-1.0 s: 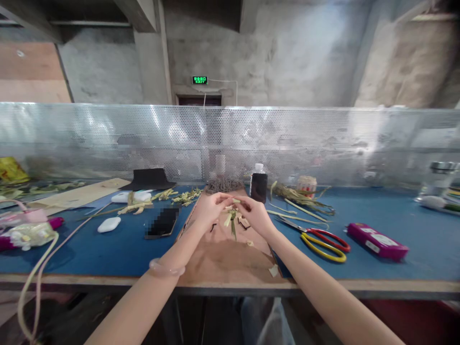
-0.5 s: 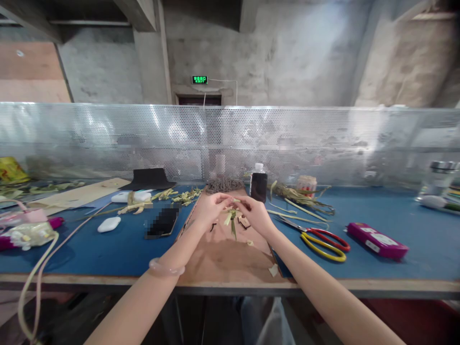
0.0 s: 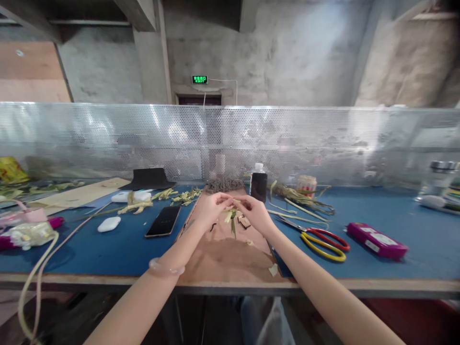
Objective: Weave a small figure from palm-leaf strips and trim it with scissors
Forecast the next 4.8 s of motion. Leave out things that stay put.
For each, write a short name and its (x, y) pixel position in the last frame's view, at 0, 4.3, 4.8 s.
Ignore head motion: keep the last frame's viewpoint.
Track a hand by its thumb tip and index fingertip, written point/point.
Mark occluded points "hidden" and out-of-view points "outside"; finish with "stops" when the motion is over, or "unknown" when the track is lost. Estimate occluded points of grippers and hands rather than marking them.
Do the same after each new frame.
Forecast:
woven palm-leaf figure: (232, 215) (221, 226) (220, 225)
right hand: (236, 202)/(233, 200) (246, 204)/(244, 203) (247, 204)/(244, 202)

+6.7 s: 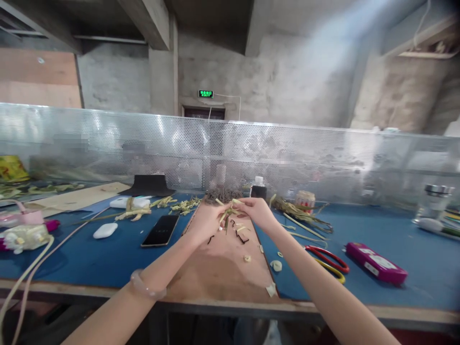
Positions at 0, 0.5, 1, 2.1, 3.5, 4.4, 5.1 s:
right hand: (234, 203)/(231, 201) (238, 210)/(234, 205) (238, 211)/(233, 207) (238, 213)/(229, 204) (237, 209)/(237, 202) (238, 212)/(239, 215) (235, 213)/(237, 216)

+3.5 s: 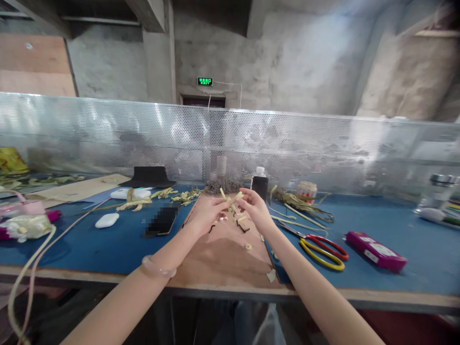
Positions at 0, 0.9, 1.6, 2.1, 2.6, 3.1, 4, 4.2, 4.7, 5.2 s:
left hand: (233, 203)/(236, 201) (229, 196)/(235, 198) (238, 214)/(237, 201) (236, 213)/(235, 202) (236, 212)/(235, 201) (237, 214)/(237, 200) (236, 209)/(240, 208) (235, 208)/(238, 207) (234, 209)/(235, 208) (232, 209)/(236, 211)
right hand: (238, 199)/(238, 192) (239, 202)/(239, 205) stops

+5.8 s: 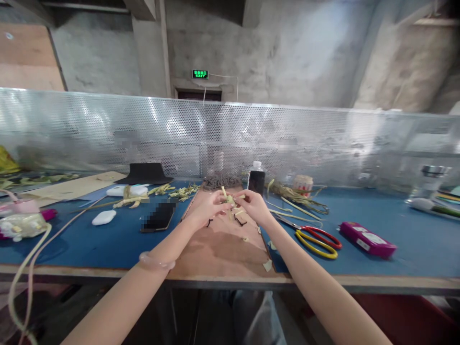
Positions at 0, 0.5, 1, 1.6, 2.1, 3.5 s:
left hand: (232, 205)/(232, 196) (232, 206)/(232, 198) (230, 201)/(230, 201) (231, 204)/(229, 202) (227, 198)/(224, 197) (227, 197)/(228, 197)

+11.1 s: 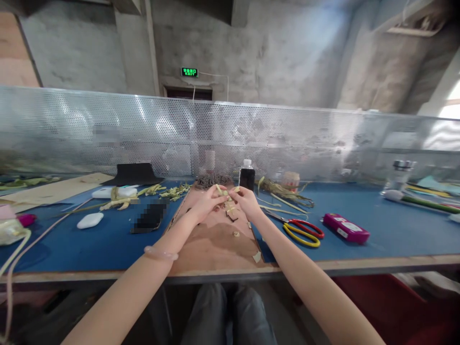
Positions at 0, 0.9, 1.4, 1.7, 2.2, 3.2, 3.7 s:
woven palm-leaf figure: (226, 197) (223, 199) (209, 180) (198, 178) (178, 184) (181, 204) (168, 204)
left hand: (229, 197)/(227, 192) (229, 201)/(226, 198) (217, 184)/(214, 183) (205, 186)/(206, 186) (184, 183)/(181, 186) (183, 197)/(183, 195) (171, 196)/(172, 197)
right hand: (229, 192)/(230, 197) (224, 195)/(228, 199) (216, 182)/(218, 183) (206, 177)/(206, 180) (195, 199)/(196, 202) (231, 212)/(227, 211) (296, 232)/(300, 233)

